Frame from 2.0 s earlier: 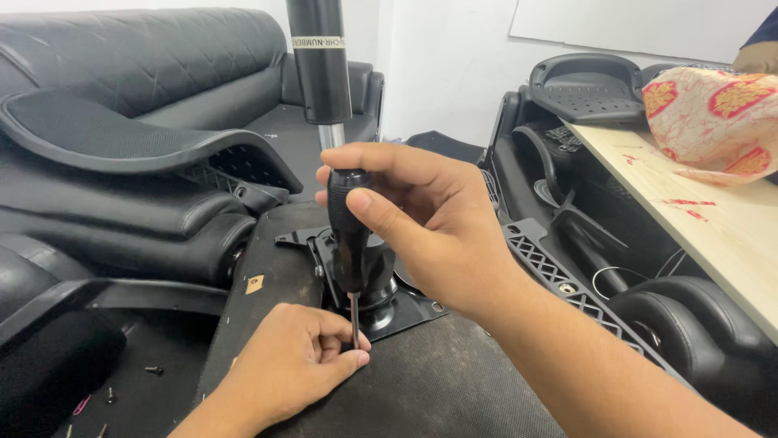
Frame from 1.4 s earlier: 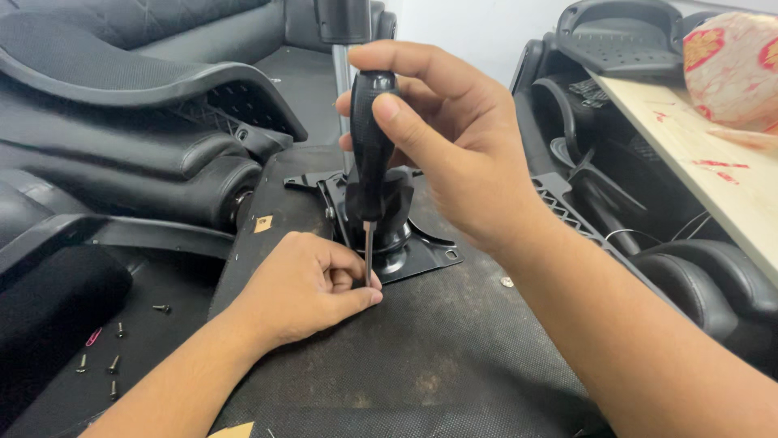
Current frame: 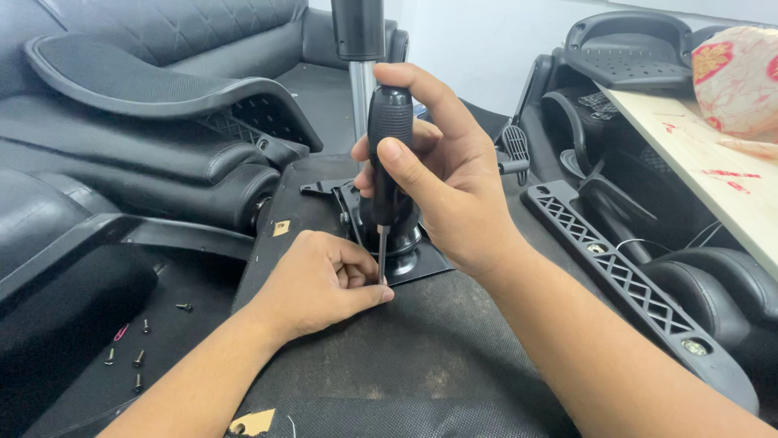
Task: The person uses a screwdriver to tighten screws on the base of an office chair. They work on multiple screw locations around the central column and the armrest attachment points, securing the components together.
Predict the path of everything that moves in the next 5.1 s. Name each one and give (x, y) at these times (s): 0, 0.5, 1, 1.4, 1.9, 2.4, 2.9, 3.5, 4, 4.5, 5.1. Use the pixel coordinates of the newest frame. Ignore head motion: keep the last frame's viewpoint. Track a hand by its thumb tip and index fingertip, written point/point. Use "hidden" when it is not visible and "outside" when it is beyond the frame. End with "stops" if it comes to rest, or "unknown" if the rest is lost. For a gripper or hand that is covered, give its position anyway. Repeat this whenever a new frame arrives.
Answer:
black-handled screwdriver: (388, 180) (399, 184) (401, 188) (390, 189) (379, 186) (390, 183) (396, 198) (386, 197) (381, 206) (371, 197) (388, 202)
left hand: (386, 299)/(373, 292) (387, 299)/(374, 287) (388, 304)/(377, 287) (384, 299)/(369, 291) (388, 300)/(381, 288) (398, 304)/(369, 281) (339, 244)/(349, 181) (385, 196)/(396, 166) (392, 201)/(399, 196) (386, 203)/(392, 188) (386, 197)/(392, 173)
right hand: (382, 151)/(386, 83) (391, 150)/(405, 73) (395, 144)/(404, 74) (393, 128)/(385, 73) (390, 128)/(373, 70) (404, 124)/(386, 71) (414, 135)/(405, 78) (383, 139)/(380, 76) (352, 152)/(365, 87) (362, 115)/(325, 86) (379, 131)/(371, 91)

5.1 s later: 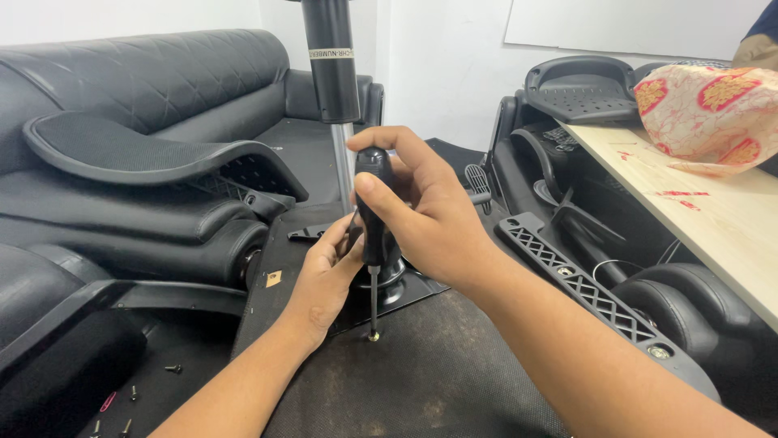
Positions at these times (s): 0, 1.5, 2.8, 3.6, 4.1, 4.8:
black-handled screwdriver: (373, 241) (487, 232) (487, 234) (485, 243) stops
chair base with column and mounting plate: (385, 268) (378, 236) (360, 240) stops
left hand: (373, 236)/(377, 213) (410, 234)/(378, 215) (470, 311)/(471, 273) (476, 293)/(459, 254) (481, 283)/(464, 268) (477, 277)/(467, 270)
right hand: (361, 183)/(352, 151) (528, 189)/(529, 180) (516, 197)/(526, 193) (515, 205)/(531, 206) (503, 220)/(501, 217) (511, 216)/(504, 211)

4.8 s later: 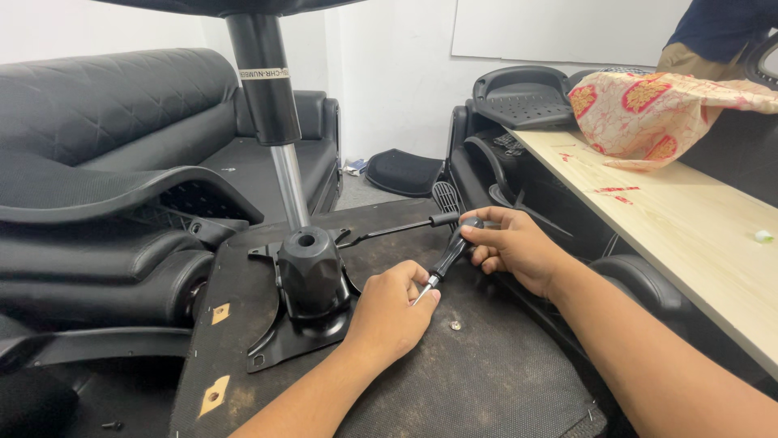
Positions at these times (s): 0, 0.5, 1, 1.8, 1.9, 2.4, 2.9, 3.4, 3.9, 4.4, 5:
black-handled screwdriver: (447, 259) (459, 258) (466, 246) (472, 248) (472, 248) (478, 245) (477, 244) (483, 239) (485, 239) (491, 234) (511, 211)
left hand: (435, 293)/(425, 287) (447, 323)/(437, 288) (449, 317)/(432, 269) (431, 300)/(434, 290) (432, 300)/(435, 291) (430, 297)/(437, 284) (428, 297)/(438, 274) (425, 294)/(431, 273) (432, 296)/(427, 301) (448, 299)/(439, 304) (463, 301)/(451, 297)
right hand: (465, 229)/(460, 224) (477, 219)/(472, 219) (497, 206)/(489, 217) (499, 204)/(493, 220) (495, 207)/(492, 220) (499, 206)/(498, 214) (495, 209)/(497, 213) (504, 204)/(502, 215) (510, 197)/(499, 212) (500, 200)/(493, 209) (527, 182)/(530, 181)

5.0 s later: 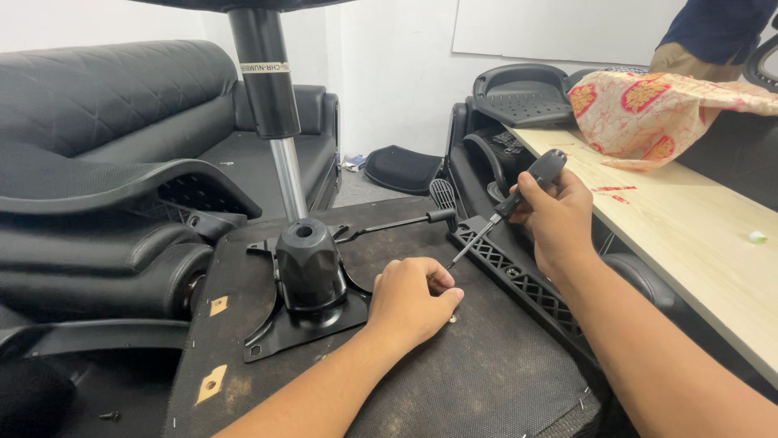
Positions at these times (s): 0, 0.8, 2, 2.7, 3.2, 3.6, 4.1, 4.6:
black-handled screwdriver: (508, 204) (521, 226) (557, 189) (614, 215) (624, 216) (621, 224) (612, 225) (619, 234)
left hand: (458, 293)/(447, 289) (564, 353)/(530, 293) (601, 366)/(560, 312) (619, 367)/(586, 310) (617, 351)/(592, 325) (618, 356)/(597, 321) stops
right hand: (524, 175)/(528, 175) (550, 203)/(551, 196) (567, 163)/(597, 112) (597, 165)/(611, 126) (618, 146)/(633, 122) (651, 112)/(625, 138) (631, 99)/(620, 159) (659, 96)/(640, 161)

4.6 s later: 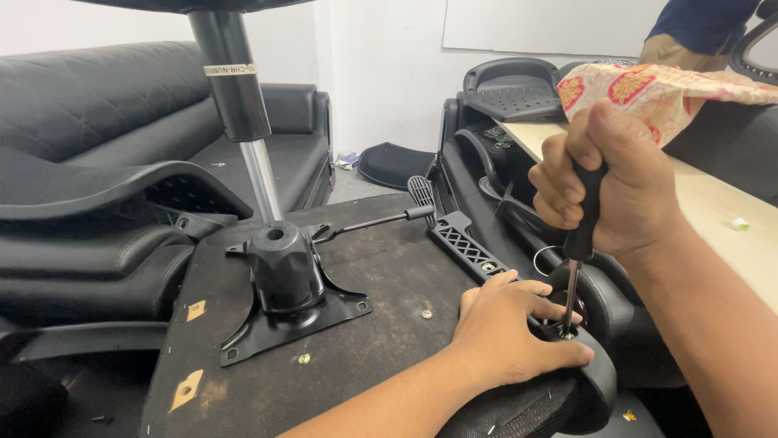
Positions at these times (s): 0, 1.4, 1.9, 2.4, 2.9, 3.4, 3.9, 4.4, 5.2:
black-handled screwdriver: (580, 241) (586, 243) (589, 246) (592, 245) (589, 252) (606, 259) (610, 262) (581, 226) (569, 225)
left hand: (587, 364)/(572, 326) (602, 354)/(565, 335) (589, 338)/(576, 346) (590, 338)/(575, 345) (587, 338)/(578, 343) (595, 355)/(582, 349) (595, 358)/(586, 339) (588, 338)/(573, 337) (596, 382)/(579, 338)
right hand: (614, 104)/(600, 168) (616, 95)/(608, 172) (632, 104)/(616, 178) (641, 99)/(625, 177) (617, 95)/(633, 181) (680, 109)/(683, 193) (695, 107)/(700, 193) (593, 104)/(580, 154) (564, 102)/(568, 159)

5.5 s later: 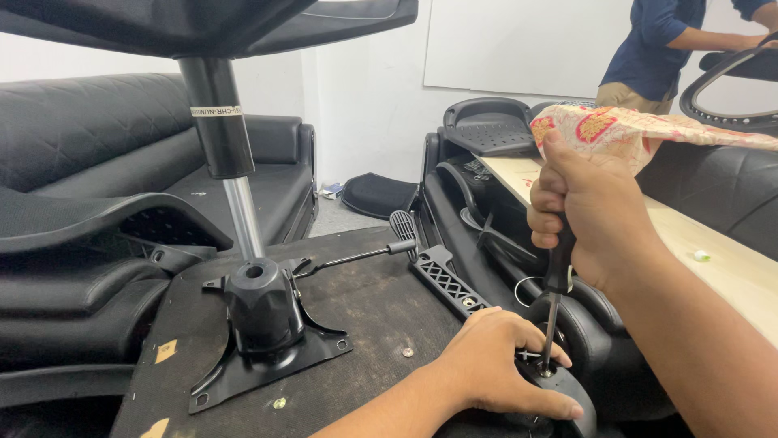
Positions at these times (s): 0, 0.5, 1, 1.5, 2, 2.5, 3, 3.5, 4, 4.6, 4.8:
black-handled screwdriver: (560, 265) (566, 276) (556, 267) (567, 258) (553, 282) (564, 262) (557, 269) (567, 274) (554, 271) (550, 263) (564, 262)
left hand: (569, 416)/(553, 372) (559, 369)/(549, 371) (556, 371)/(552, 370) (556, 369)/(552, 368) (559, 371)/(556, 370) (562, 378)/(554, 370) (569, 403)/(551, 366) (565, 399)/(552, 365) (551, 362)/(543, 367) (545, 368)/(548, 362) (545, 372)/(546, 363)
right hand: (552, 130)/(570, 186) (602, 129)/(623, 203) (555, 142)/(582, 203) (600, 129)/(576, 189) (592, 139)/(601, 217) (533, 173)/(548, 219) (525, 219)/(554, 230) (569, 229)/(579, 242) (532, 213)/(579, 225) (537, 216)/(554, 236) (527, 203)/(589, 228)

